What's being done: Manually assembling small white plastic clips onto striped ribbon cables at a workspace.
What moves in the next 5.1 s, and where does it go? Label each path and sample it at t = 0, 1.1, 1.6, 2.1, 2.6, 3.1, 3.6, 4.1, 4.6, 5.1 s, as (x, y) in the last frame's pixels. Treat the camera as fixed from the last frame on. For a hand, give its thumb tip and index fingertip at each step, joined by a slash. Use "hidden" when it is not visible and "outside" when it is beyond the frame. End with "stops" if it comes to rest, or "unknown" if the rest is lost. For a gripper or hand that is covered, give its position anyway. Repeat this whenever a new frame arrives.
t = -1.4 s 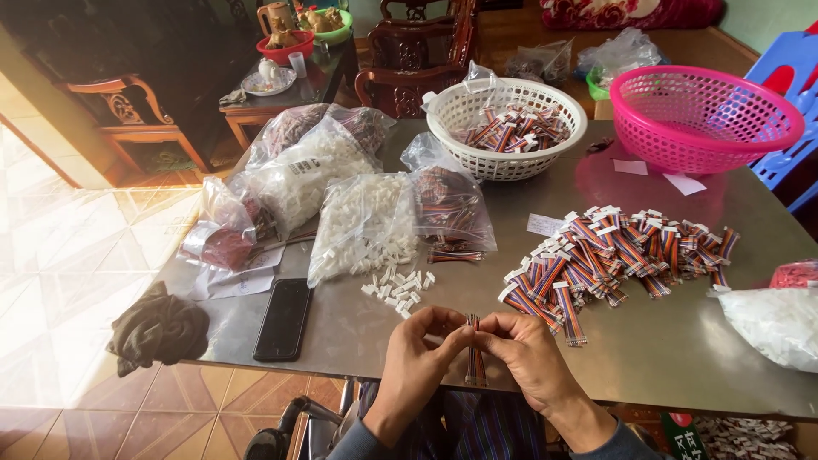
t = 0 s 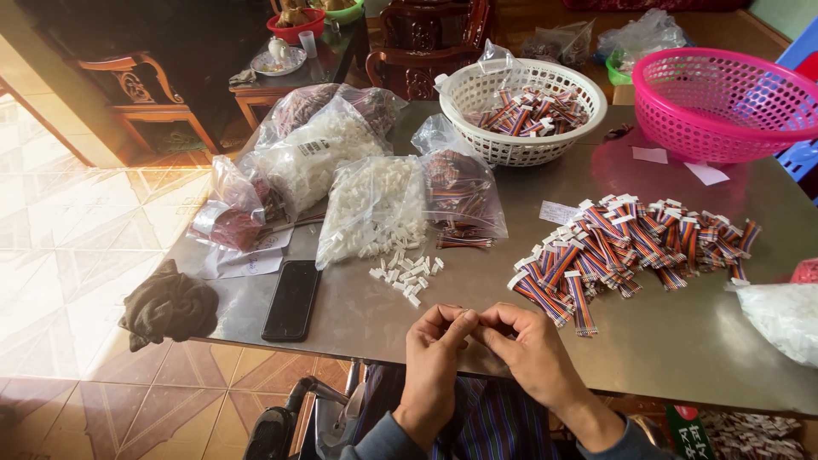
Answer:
striped ribbon cable: (476, 327) (493, 310) (489, 316) stops
small white plastic clip: hidden (452, 306) (468, 308) (471, 310) stops
left hand: (474, 314)/(471, 322) (454, 313)/(455, 305) (464, 306)/(470, 298) (468, 308)/(473, 303) (469, 308)/(474, 302) (472, 314)/(478, 308) (469, 319)/(474, 313) (469, 315)/(476, 310) stops
right hand: (471, 326)/(469, 337) (487, 312)/(493, 329) (486, 320)/(482, 325) (487, 320)/(483, 328) (488, 319)/(484, 328) (486, 322)/(488, 341) (486, 325)/(490, 343) (483, 324)/(484, 338) (482, 322)/(484, 329) (484, 322)/(489, 330)

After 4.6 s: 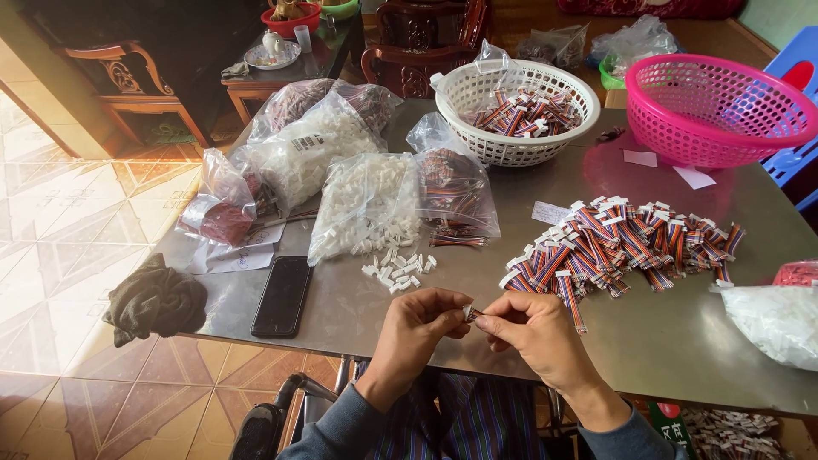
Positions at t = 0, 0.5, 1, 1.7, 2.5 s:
left hand: (465, 311)/(472, 302) (465, 312)/(473, 306) (466, 309)/(474, 303) (463, 312)/(472, 303) (466, 304)/(465, 318)
right hand: (475, 320)/(478, 327) (478, 320)/(482, 328) (473, 324)/(476, 331) (475, 316)/(473, 324) (467, 317)/(459, 325)

